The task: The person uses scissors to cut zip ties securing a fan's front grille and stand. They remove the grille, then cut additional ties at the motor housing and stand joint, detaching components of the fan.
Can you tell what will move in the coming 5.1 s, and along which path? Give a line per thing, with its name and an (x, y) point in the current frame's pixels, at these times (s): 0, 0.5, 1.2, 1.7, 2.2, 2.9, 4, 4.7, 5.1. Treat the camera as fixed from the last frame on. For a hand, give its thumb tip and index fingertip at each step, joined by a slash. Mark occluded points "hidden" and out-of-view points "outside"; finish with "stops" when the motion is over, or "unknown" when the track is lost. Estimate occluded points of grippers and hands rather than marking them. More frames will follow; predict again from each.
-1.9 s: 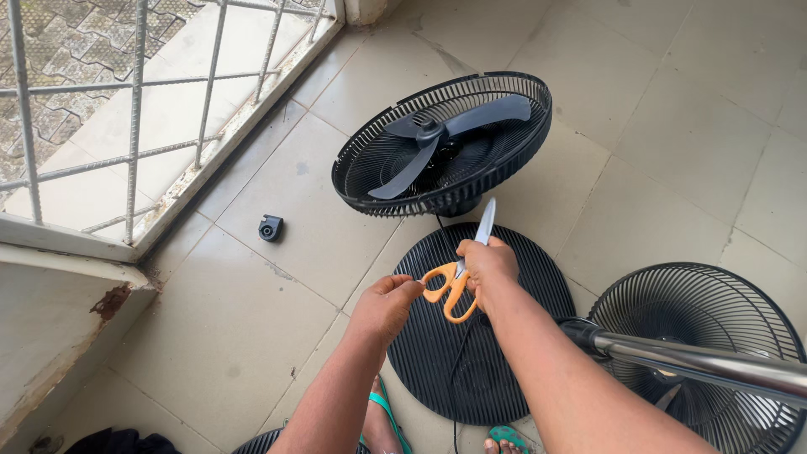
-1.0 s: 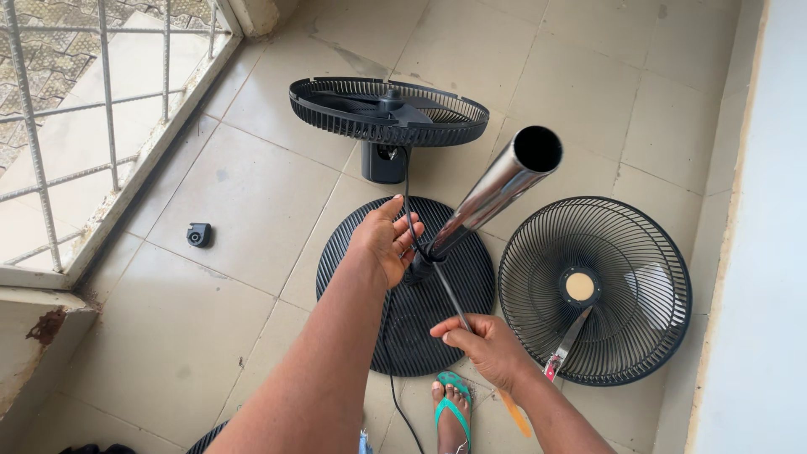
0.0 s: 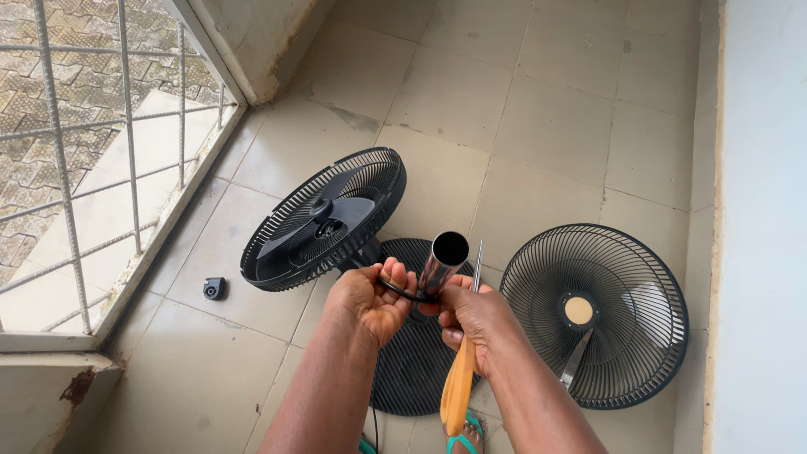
orange-handled scissors: (465, 347) (448, 338) (448, 359) (596, 386) (416, 362) (374, 318) (381, 357) (560, 344) (539, 300)
black fan head with exposed blades: (325, 221) (323, 191) stops
black power cord: (403, 293) (409, 276) (394, 303) (416, 246) (327, 318) (284, 268) (263, 348) (223, 375) (223, 375)
left hand: (370, 271)/(383, 266) (398, 257)/(403, 263) (361, 313)/(368, 315) (419, 290)/(435, 306) (291, 280)/(292, 280) (200, 269)/(278, 264) (312, 281)/(332, 296) (450, 257)/(457, 270) (465, 239)/(469, 248)
right hand: (431, 284)/(435, 283) (413, 300)/(448, 281) (463, 265)/(447, 279) (522, 283)/(495, 281) (405, 391)/(398, 385) (321, 254)/(323, 266) (342, 316)/(336, 324) (514, 337)/(512, 342) (492, 253)/(480, 257)

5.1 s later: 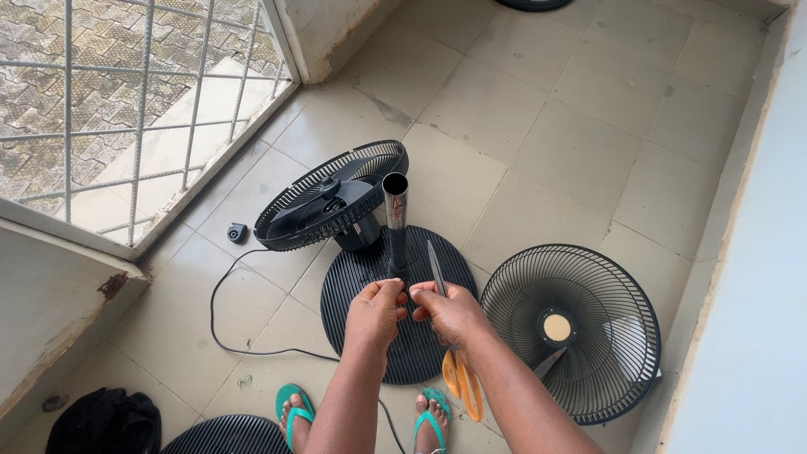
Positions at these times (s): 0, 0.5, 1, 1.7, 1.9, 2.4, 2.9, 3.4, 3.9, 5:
orange-handled scissors: (451, 340) (426, 335) (421, 350) (400, 423) (460, 430) outside outside outside outside outside
fan stand with round black base and chrome pole: (398, 288) (391, 302) (356, 350) (294, 420) (291, 414) (257, 447) outside outside outside (293, 430)
left hand: (398, 283)/(404, 289) (368, 281)/(375, 286) (312, 331)/(323, 339) (242, 399)/(252, 404) (224, 401)/(224, 400) (172, 415)/(120, 417) (211, 431)/(185, 424) (204, 447)/(199, 431) outside outside/(257, 430)
right hand: (420, 297)/(416, 297) (378, 271)/(400, 239) (375, 293)/(399, 303) (408, 296)/(419, 341) (511, 318)/(497, 353) (630, 370)/(621, 407) (759, 371)/(748, 415) (584, 385)/(585, 391) outside outside

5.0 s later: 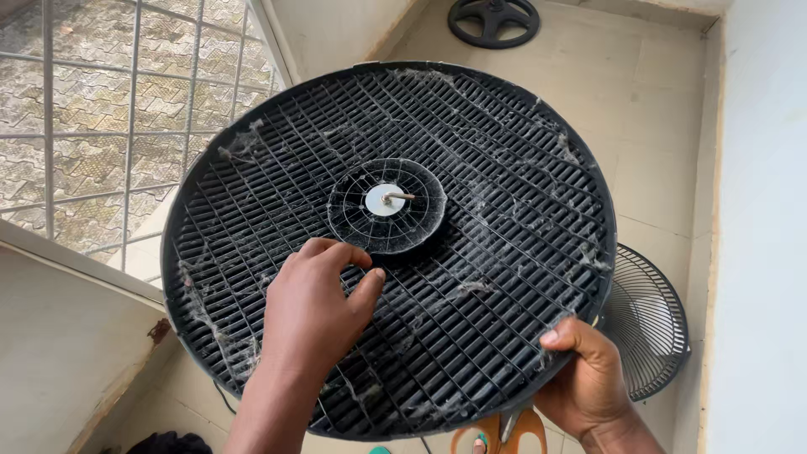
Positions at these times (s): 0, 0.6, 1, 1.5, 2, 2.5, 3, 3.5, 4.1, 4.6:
orange-handled scissors: (507, 431) (496, 445) (530, 438) (468, 205) (460, 223) (420, 210) (407, 201) (423, 207) (446, 205) (447, 210)
fan stand with round black base and chrome pole: (388, 246) (387, 250) (389, 253) (380, 252) (385, 257) (382, 254) (380, 252) (379, 249) (375, 247) (371, 245)
left hand: (376, 277)/(362, 262) (387, 266)/(341, 219) (388, 271)/(338, 222) (389, 275)/(343, 224) (375, 291)/(345, 228) (376, 281)/(342, 219) (378, 277)/(342, 218) (375, 278)/(342, 218) (373, 274)/(337, 217) (373, 273)/(334, 218)
right hand: (551, 333)/(511, 309) (526, 364)/(503, 341) (566, 323)/(556, 321) (447, 235)/(451, 206) (414, 226)/(399, 230) (420, 246)/(418, 220) (384, 246)/(408, 212) (394, 242)/(401, 214) (390, 247)/(392, 210) (379, 224)/(396, 206)

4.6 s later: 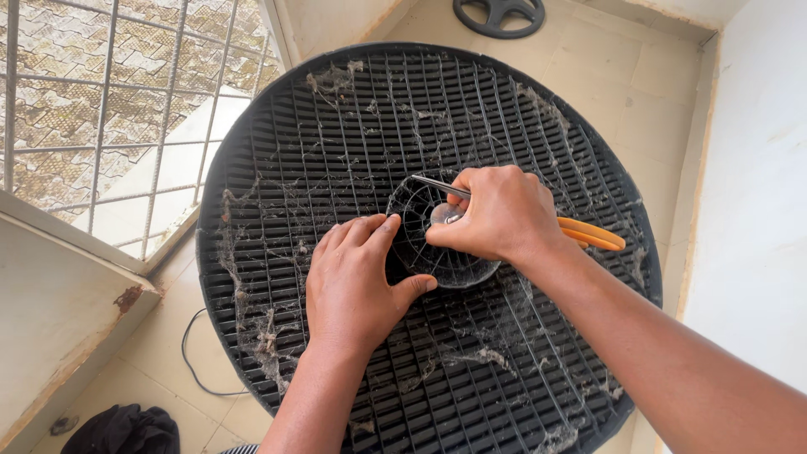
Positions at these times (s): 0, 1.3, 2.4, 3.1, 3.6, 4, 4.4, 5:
orange-handled scissors: (530, 219) (493, 241) outside outside outside outside (559, 238) (643, 230)
fan stand with round black base and chrome pole: (431, 250) (445, 249) (543, 305) outside (546, 405) (460, 415) (511, 423) outside
left hand: (434, 287)/(392, 213) (444, 280)/(398, 210) (309, 260)/(293, 211) (417, 402)/(412, 438) (358, 306)/(359, 312) (430, 316)/(399, 307) (554, 346)/(523, 306) (581, 350)/(539, 327)
right hand: (443, 226)/(462, 204) (470, 263)/(445, 240) outside/(404, 399) (562, 422)/(558, 399) (732, 411)/(698, 389) (603, 357)/(616, 327) (522, 288)/(523, 256) (603, 271)/(590, 257)

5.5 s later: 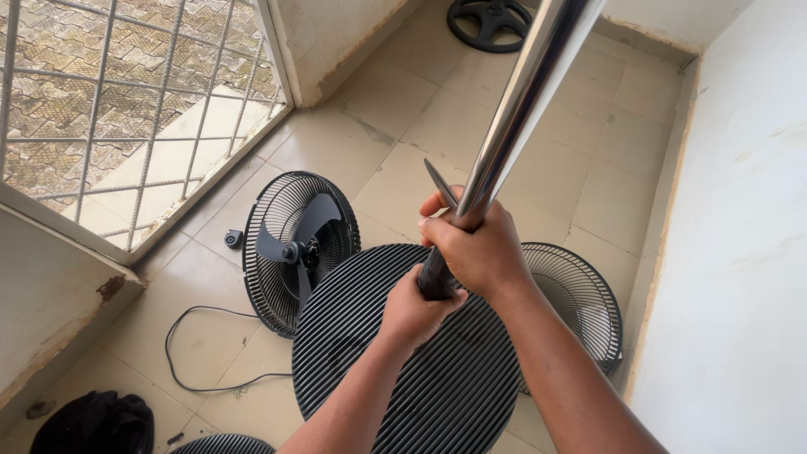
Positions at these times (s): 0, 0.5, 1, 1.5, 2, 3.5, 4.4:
orange-handled scissors: (446, 194) (431, 208) (405, 256) (422, 249) (439, 388) outside hidden
fan stand with round black base and chrome pole: (411, 340) (426, 348) (412, 343) (399, 327) (367, 325) stops
left hand: (469, 299)/(448, 289) (461, 315)/(446, 296) (440, 310)/(424, 291) (398, 316)/(379, 297) (352, 318)/(349, 308) unknown
right hand: (428, 220)/(428, 215) (417, 238)/(420, 234) (390, 290)/(404, 280) (399, 279)/(415, 267) (386, 316)/(393, 329) unknown

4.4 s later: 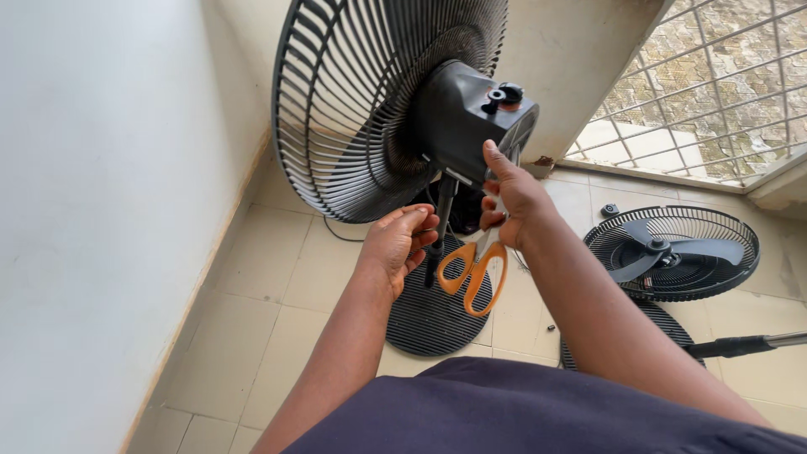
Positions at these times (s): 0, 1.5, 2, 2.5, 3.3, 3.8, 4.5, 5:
orange-handled scissors: (483, 246) (479, 265) (462, 238) (447, 239) (446, 236) (425, 221) (423, 198) (422, 200)
left hand: (425, 215)/(433, 214) (466, 169)/(481, 172) (433, 169)/(441, 167) (441, 197)/(437, 187) (459, 176)/(462, 150) (437, 186)/(444, 174) (390, 214)/(389, 221) (407, 207)/(411, 227)
right hand: (491, 142)/(494, 167) (474, 192)/(465, 204) (461, 244)/(442, 234) (430, 240)/(436, 222) (429, 226)/(443, 215) (406, 228)/(436, 202) (394, 219)/(439, 186) (396, 220)/(440, 189)

